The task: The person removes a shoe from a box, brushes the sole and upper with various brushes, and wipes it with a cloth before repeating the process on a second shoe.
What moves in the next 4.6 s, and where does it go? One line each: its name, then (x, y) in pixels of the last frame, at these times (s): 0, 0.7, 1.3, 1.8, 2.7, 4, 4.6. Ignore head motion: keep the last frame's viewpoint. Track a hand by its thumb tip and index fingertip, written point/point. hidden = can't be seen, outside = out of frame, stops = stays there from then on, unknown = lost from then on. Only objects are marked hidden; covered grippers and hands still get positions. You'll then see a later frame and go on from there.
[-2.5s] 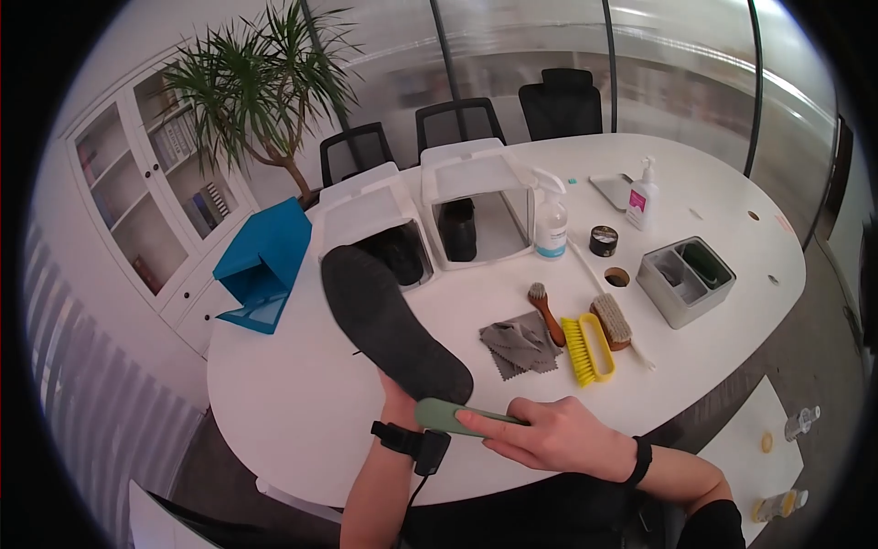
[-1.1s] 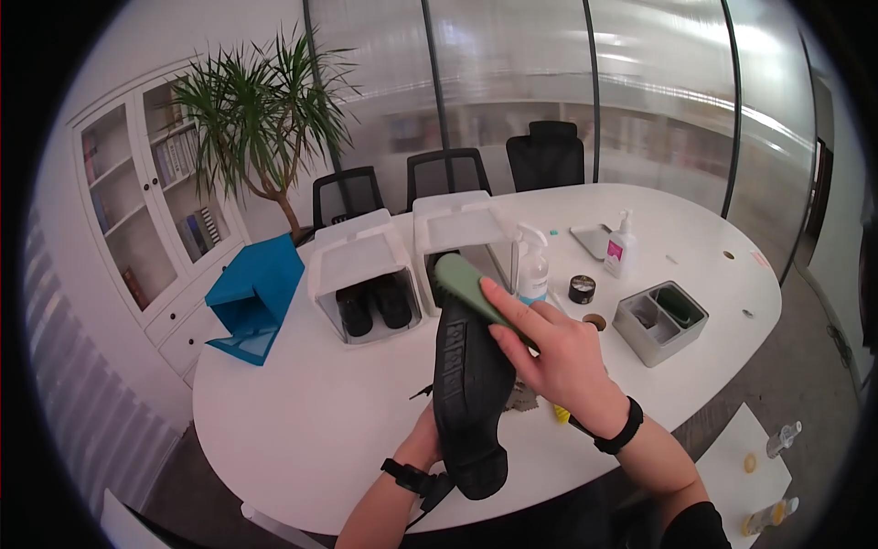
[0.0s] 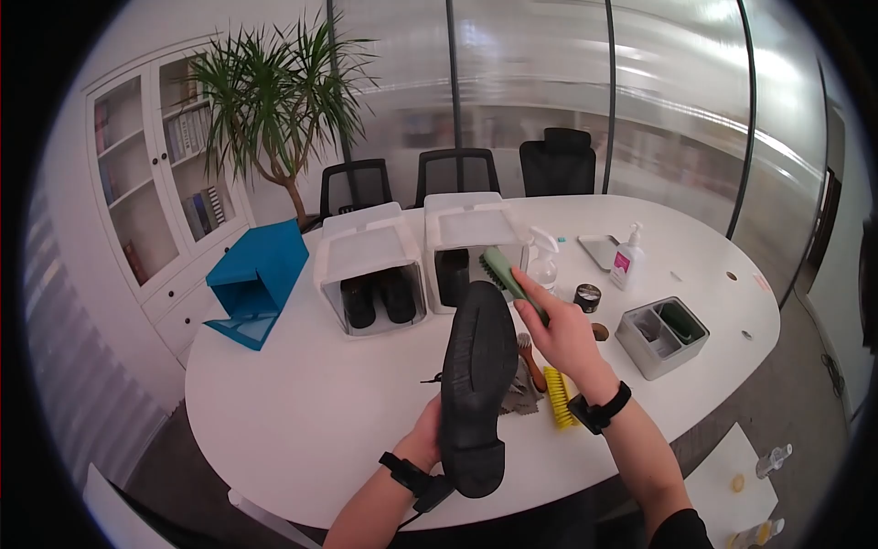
black leather lace-up shoe: (477, 387) (431, 374) (437, 368) (445, 366) (494, 402) (433, 355) (427, 356)
green long-handled brush: (516, 285) (470, 387) (488, 385) (497, 373) (546, 380) (605, 375) (656, 332)
left hand: (452, 383)/(481, 385) (420, 374)/(445, 367) (420, 377)/(450, 365) (428, 376)/(455, 364) (471, 395)/(479, 386) (405, 355)/(412, 345) (405, 355)/(408, 344)
right hand: (520, 311)/(518, 272) (488, 411)/(476, 369) (501, 413)/(496, 369) (500, 403)/(502, 358) (579, 406)/(551, 367) (624, 375)/(615, 389) (666, 333)/(665, 332)

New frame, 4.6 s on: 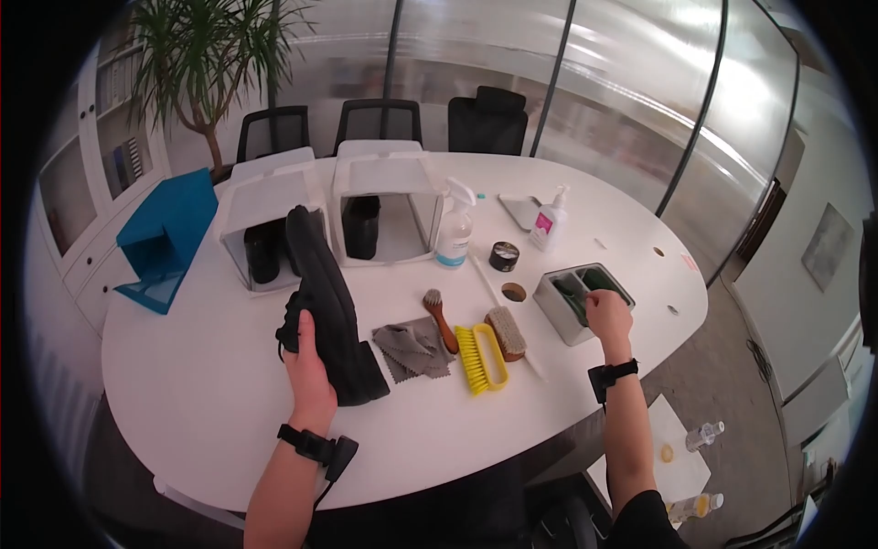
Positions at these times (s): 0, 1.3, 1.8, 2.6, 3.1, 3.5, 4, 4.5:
black leather lace-up shoe: (327, 313) (308, 301) (301, 298) (306, 305) (310, 305) (314, 302) (317, 304) (309, 305)
yellow scrub brush: (480, 357) (480, 357) (480, 357) (480, 357) (480, 357) (480, 357) (475, 352) (483, 380)
left hand: (302, 312)/(308, 300) (291, 321)/(302, 301) (293, 323)/(305, 300) (302, 324)/(309, 307) (301, 322)/(307, 304) (303, 323)/(311, 316) (312, 318)/(309, 302) (325, 318)/(322, 304)
right hand: (590, 299)/(588, 298) outside (496, 347)/(501, 343) (495, 333)/(500, 335) (439, 331)/(443, 326) (521, 325)/(526, 322) (476, 381)/(506, 372) (477, 397)/(494, 355)

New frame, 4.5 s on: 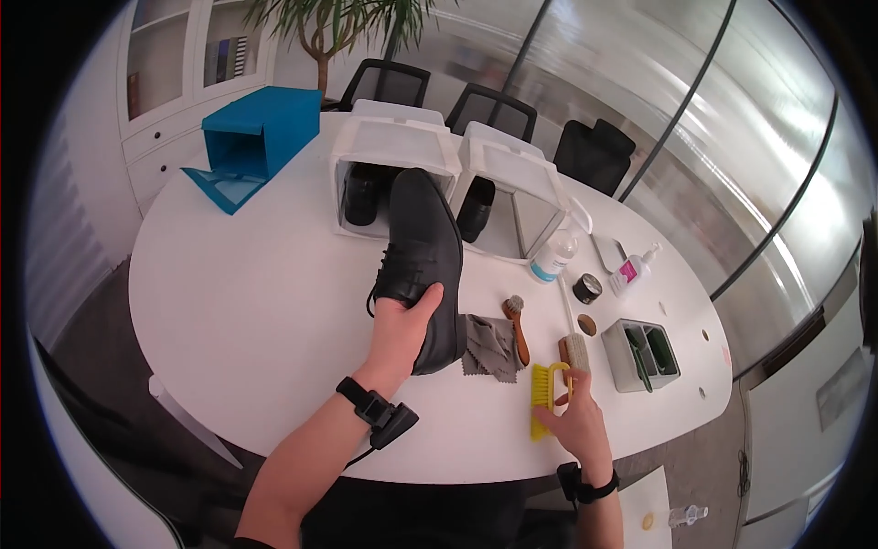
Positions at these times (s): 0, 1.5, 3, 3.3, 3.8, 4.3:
black leather lace-up shoe: (424, 268) (408, 288) (470, 292) (461, 305) (468, 326) (465, 329)
yellow scrub brush: (549, 397) (479, 343) (590, 283) (573, 310) (544, 330) (491, 301)
left hand: (440, 287)/(435, 271) (413, 286)/(413, 299) (438, 335)/(449, 312) (430, 341)/(424, 335) (480, 372)/(440, 364) (478, 383)/(461, 365)
right hand: (539, 411)/(567, 378) (469, 366)/(484, 303) (604, 299)/(649, 249) (590, 335)/(606, 279) (559, 352)/(556, 301) (510, 325)/(485, 270)

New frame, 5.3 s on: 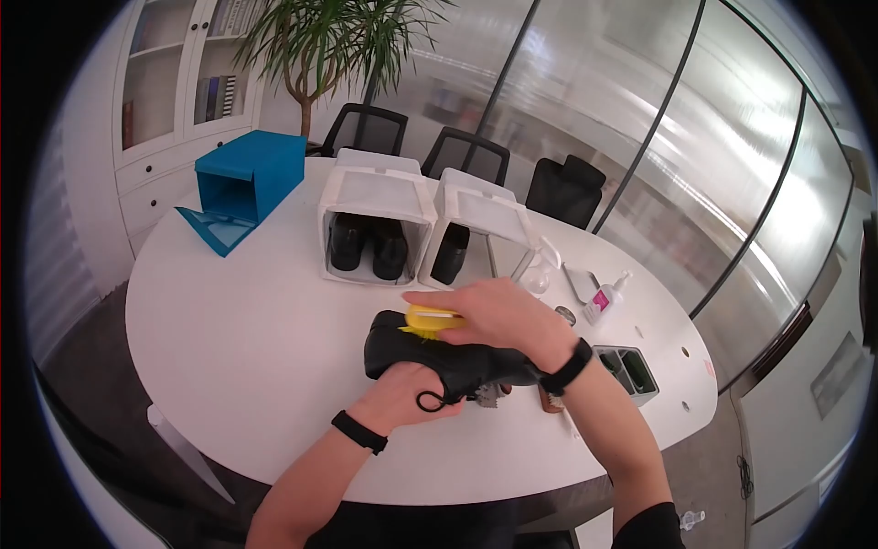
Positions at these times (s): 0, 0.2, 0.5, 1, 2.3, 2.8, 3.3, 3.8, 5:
black leather lace-up shoe: (447, 362) (449, 362) (443, 352) (446, 339) (425, 289) (390, 322) (387, 339) (381, 336) (412, 308)
yellow scrub brush: (431, 321) (484, 334) (514, 334) (548, 326) (434, 354) (433, 351) (461, 380) (444, 416) (586, 373)
left hand: (461, 405)/(428, 402) (463, 408)/(430, 399) (458, 399)/(433, 389) (458, 371)/(450, 367) (367, 301)/(424, 289) (365, 308)/(381, 295) (361, 307)/(382, 300) (349, 313)/(374, 301) (379, 306)/(408, 290)
right hand: (449, 333)/(410, 295) (504, 344)/(465, 315) (534, 347)/(500, 312) (559, 345)/(556, 300) (457, 371)/(474, 304) (446, 368)/(458, 315) (466, 404)/(480, 353) (449, 431)/(466, 388) (592, 392)/(607, 360)

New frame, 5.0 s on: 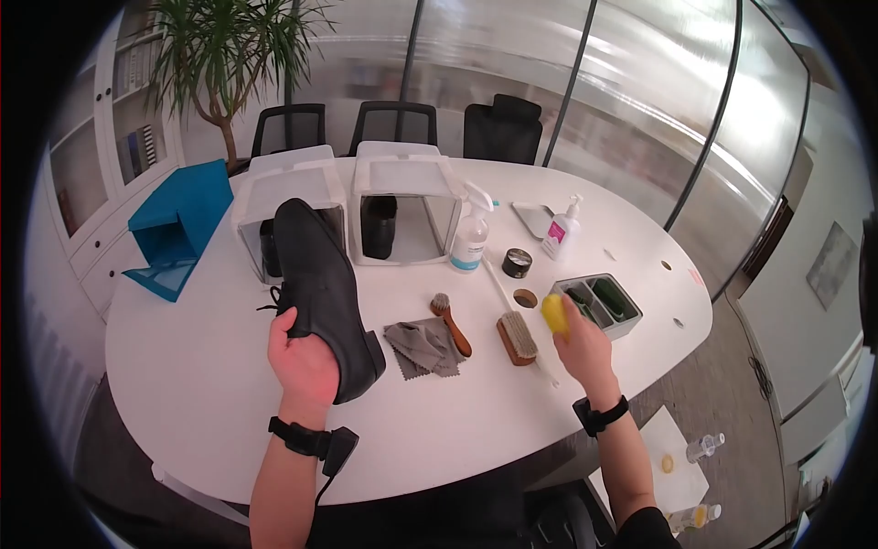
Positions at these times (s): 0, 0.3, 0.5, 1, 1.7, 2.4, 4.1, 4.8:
black leather lace-up shoe: (324, 299) (319, 293) (322, 289) (338, 293) (339, 285) (350, 347) (307, 311) (291, 315)
yellow scrub brush: (554, 314) (552, 330) (543, 340) (553, 345) stops
wooden block shoe brush: (516, 338) (516, 338) (516, 338) (505, 336) (492, 367) (494, 368) (370, 263) (337, 278)
left hand: (288, 307)/(318, 281) (292, 307)/(318, 282) (296, 309)/(321, 286) (307, 310)/(332, 288) (314, 313)/(345, 294) (404, 365)/(390, 368) (355, 324)/(344, 294) (346, 329)/(343, 321)
right hand: (562, 335)/(569, 296) (555, 346)/(558, 318) (542, 345)/(550, 331) (505, 353)/(527, 345) (503, 387)/(519, 369) (504, 388)/(524, 362) (372, 297)/(356, 254) (343, 310)/(327, 281)

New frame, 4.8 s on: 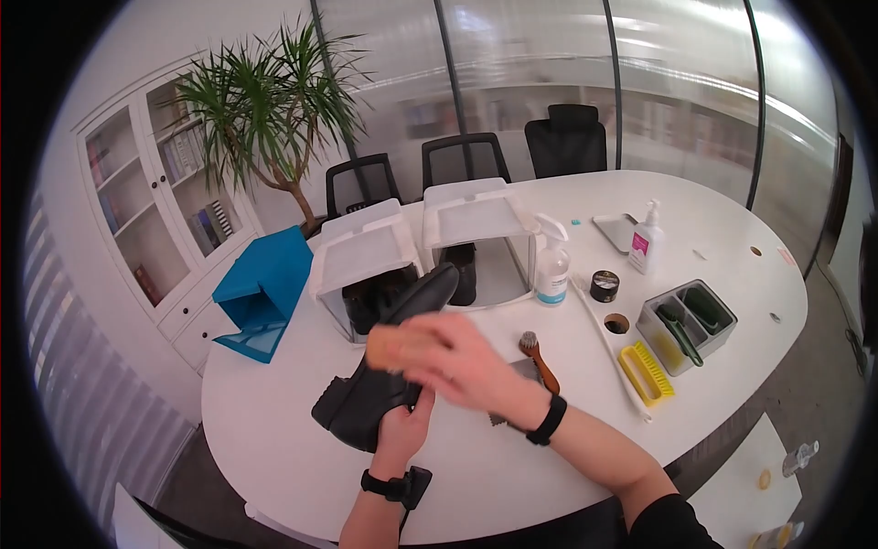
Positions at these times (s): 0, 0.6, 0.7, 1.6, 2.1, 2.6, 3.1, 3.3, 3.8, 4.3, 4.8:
black leather lace-up shoe: (373, 377) (418, 322) (416, 319) (415, 321) (422, 333) (433, 349) (431, 352) (436, 348) (408, 341) (461, 372) (392, 360)
wooden block shoe brush: (403, 350) (385, 376) (384, 378) (413, 354) (396, 392) (482, 289) (484, 294) (483, 285) (425, 400) (484, 274) (423, 430)
left hand: (427, 387)/(426, 378) (358, 390)/(382, 359) (350, 391)/(375, 360) (347, 377)/(386, 352) (351, 387)/(390, 361) (360, 375)/(410, 347) (435, 392)/(437, 365) (441, 394)/(436, 372) (369, 365)/(405, 349) (425, 385)/(442, 364) (358, 362)/(393, 347)
right hand: (416, 375)/(394, 354) (406, 390)/(375, 369) (412, 394)/(371, 383) (444, 369)/(399, 366) (420, 407)/(383, 395) (486, 287)/(484, 266) (459, 318)/(485, 274) (464, 311)/(497, 256) (444, 419)/(408, 395) (479, 307)/(481, 254) (440, 443)/(406, 424)

